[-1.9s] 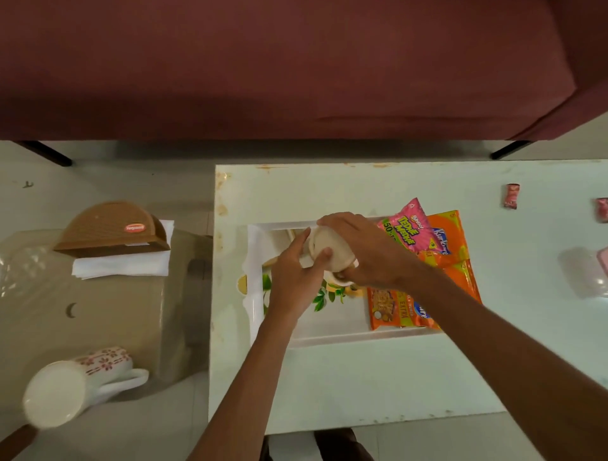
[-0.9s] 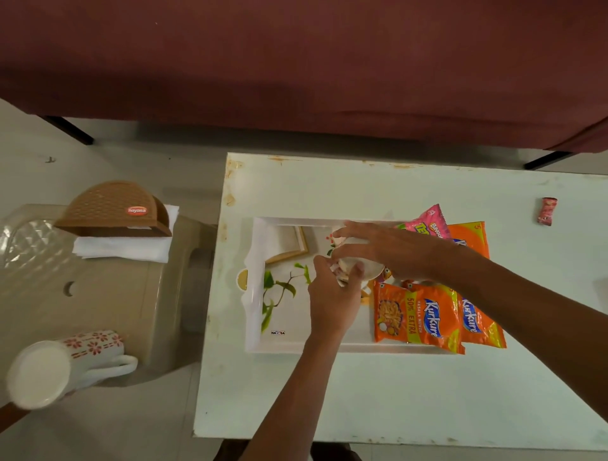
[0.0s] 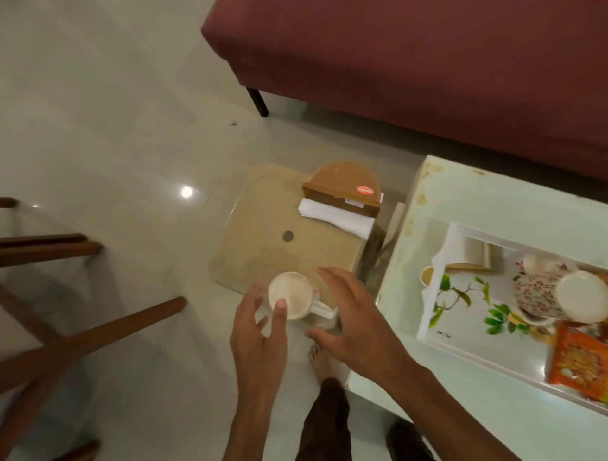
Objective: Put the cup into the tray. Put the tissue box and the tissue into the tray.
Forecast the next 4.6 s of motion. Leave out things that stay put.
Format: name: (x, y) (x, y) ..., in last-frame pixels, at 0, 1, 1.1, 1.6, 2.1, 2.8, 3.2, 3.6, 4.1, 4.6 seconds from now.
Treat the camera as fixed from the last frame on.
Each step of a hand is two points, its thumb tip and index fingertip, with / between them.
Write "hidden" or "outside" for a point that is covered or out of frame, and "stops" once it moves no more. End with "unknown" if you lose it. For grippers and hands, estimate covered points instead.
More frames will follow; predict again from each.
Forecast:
white floral mug: (293, 296) (453, 309) (495, 322) (553, 347) (537, 341) (543, 346) stops
brown tissue holder: (343, 188) (343, 188) (343, 188) (343, 188) (343, 188) (343, 188) (343, 188) (345, 182) (334, 184) (407, 229)
left hand: (280, 300)/(261, 279) (447, 303)/(427, 272) (497, 316)/(478, 288) (570, 337)/(546, 322) (554, 329)/(531, 313) (528, 322)/(515, 307) (339, 206)/(340, 200) (333, 188)/(329, 183) (337, 167)/(320, 185) (434, 224)/(380, 188)
right hand: (301, 330)/(313, 267) (429, 320)/(488, 286) (475, 328)/(540, 305) (538, 348)/outside (533, 339)/(603, 345) (561, 345)/outside (437, 229)/(435, 225) (364, 183)/(370, 182) (343, 198)/(350, 198) (397, 262)/(444, 229)

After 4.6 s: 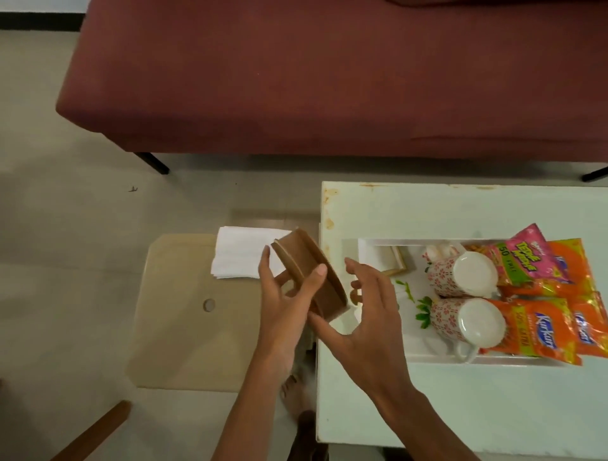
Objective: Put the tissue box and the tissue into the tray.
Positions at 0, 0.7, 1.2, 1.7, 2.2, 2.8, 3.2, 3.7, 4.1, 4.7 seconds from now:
brown tissue holder: (311, 273) (410, 297) stops
white tissues: (245, 252) (245, 252) (245, 252) (247, 252) (254, 251) (279, 247) (331, 263) (398, 302) (442, 310) (423, 292)
left hand: (328, 267)/(275, 240) (413, 288)/(408, 284) (356, 283)/(355, 275) (210, 246)/(203, 241) (234, 251)/(228, 248) (274, 255)/(280, 255) (299, 264)/(343, 266) (396, 276)/(383, 260) (432, 284)/(424, 276) (419, 284)/(417, 276)
right hand: (309, 313)/(342, 264) (394, 319)/(424, 297) (389, 314)/(428, 287) (273, 241)/(295, 233) (272, 241)/(281, 235) (299, 247)/(296, 245) (315, 277)/(333, 283) (398, 301)/(402, 297) (447, 320)/(449, 317) (420, 320)/(426, 313)

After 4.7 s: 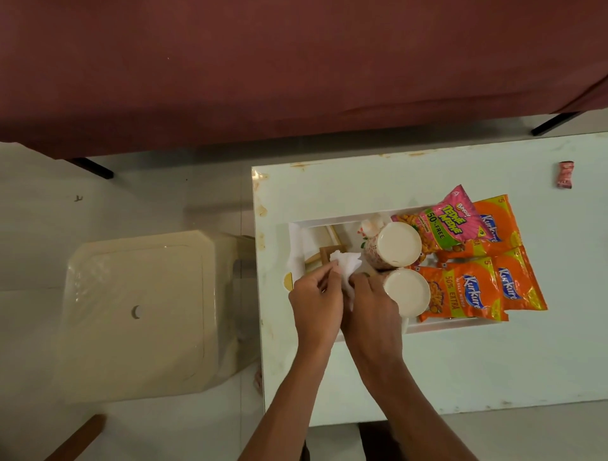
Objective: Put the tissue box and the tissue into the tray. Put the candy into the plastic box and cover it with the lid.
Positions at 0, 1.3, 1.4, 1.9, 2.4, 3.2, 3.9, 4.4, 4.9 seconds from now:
white tissues: (346, 269) (456, 278) stops
white serving tray: (394, 272) (394, 272) (394, 272) (383, 277) (383, 278) (501, 272) (520, 271) (512, 272) (506, 275)
left hand: (334, 263)/(336, 254) (273, 295)/(265, 287) (276, 291)/(268, 282) (288, 275)/(289, 272) (292, 278)/(288, 271) (397, 271)/(393, 261) (425, 271)/(415, 262) (418, 272)/(409, 264) (417, 272)/(406, 264)
right hand: (343, 298)/(348, 290) (602, 259)/(592, 252) outside/(596, 247) (498, 252)/(485, 255) (495, 250)/(484, 256) outside outside outside outside

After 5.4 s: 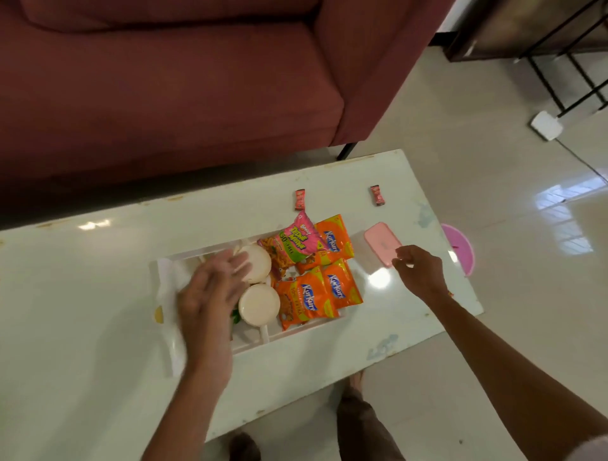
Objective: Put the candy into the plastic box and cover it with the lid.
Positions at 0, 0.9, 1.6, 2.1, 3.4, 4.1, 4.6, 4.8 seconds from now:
clear plastic box: (379, 248) (389, 231) (372, 234) (379, 236) (368, 263) (377, 257) (370, 259) (360, 263)
pink lid: (384, 243) (406, 215) (391, 212) (428, 192) (397, 255) stops
gold and brown candy: (447, 295) (447, 295) (447, 295) (447, 295) (447, 295) (432, 306) (403, 258) (358, 272)
left hand: (234, 265)/(239, 254) (409, 210)/(387, 207) (403, 205)/(375, 198) (397, 215)/(376, 204) (394, 235)/(377, 235) (386, 236)/(383, 233) (368, 240)/(372, 233) (353, 250)/(372, 243)
right hand: (396, 264)/(397, 257) (420, 218)/(419, 198) (437, 231)/(429, 215) (487, 192)/(467, 186) (420, 268)/(419, 271) (439, 295)/(440, 290) (440, 242)/(445, 224) (392, 261)/(397, 239)

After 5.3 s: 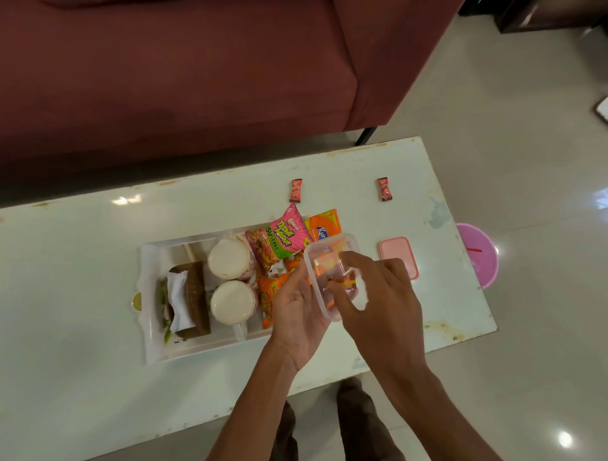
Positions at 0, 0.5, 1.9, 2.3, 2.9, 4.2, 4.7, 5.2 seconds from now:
clear plastic box: (334, 276) (362, 265) (338, 255) (290, 261) (253, 260) (355, 257) (383, 247) (391, 244)
gold and brown candy: (344, 282) (325, 283) stops
red wrapped candy: (384, 188) (384, 188) (336, 248) (316, 267) stops
red wrapped candy: (295, 190) (295, 190) (295, 190) (295, 190) (300, 194) (364, 276) stops
left hand: (308, 263)/(334, 254) (339, 248)/(349, 241) (312, 243)/(335, 236) (256, 251)/(282, 238) (222, 250)/(250, 237) (327, 240)/(349, 234) (366, 231)/(370, 226) (369, 229)/(376, 224)
right hand: (329, 287)/(345, 260) (409, 203)/(412, 198) (344, 257)/(334, 238) (312, 175)/(313, 169) (311, 195)/(293, 188) (395, 262)/(389, 248) (397, 266)/(417, 245) (384, 265)/(409, 235)

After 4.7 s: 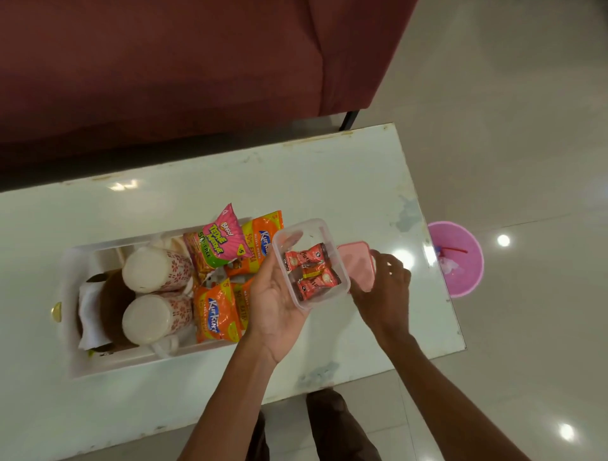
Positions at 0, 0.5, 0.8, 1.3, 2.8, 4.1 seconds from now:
clear plastic box: (311, 263) (327, 257) (323, 257) (311, 268) (298, 284) (319, 289)
pink lid: (357, 264) (357, 254) (393, 223) (350, 236) (312, 273) (328, 278)
left hand: (285, 246)/(303, 235) (297, 240)/(315, 232) (293, 241)/(312, 231) (282, 246)/(304, 231) (270, 264)/(260, 233) (282, 260)/(292, 252)
right hand: (347, 278)/(373, 253) (336, 274)/(368, 240) (373, 225)/(417, 193) (332, 266)/(371, 254) (326, 263)/(324, 244) (366, 247)/(336, 253)

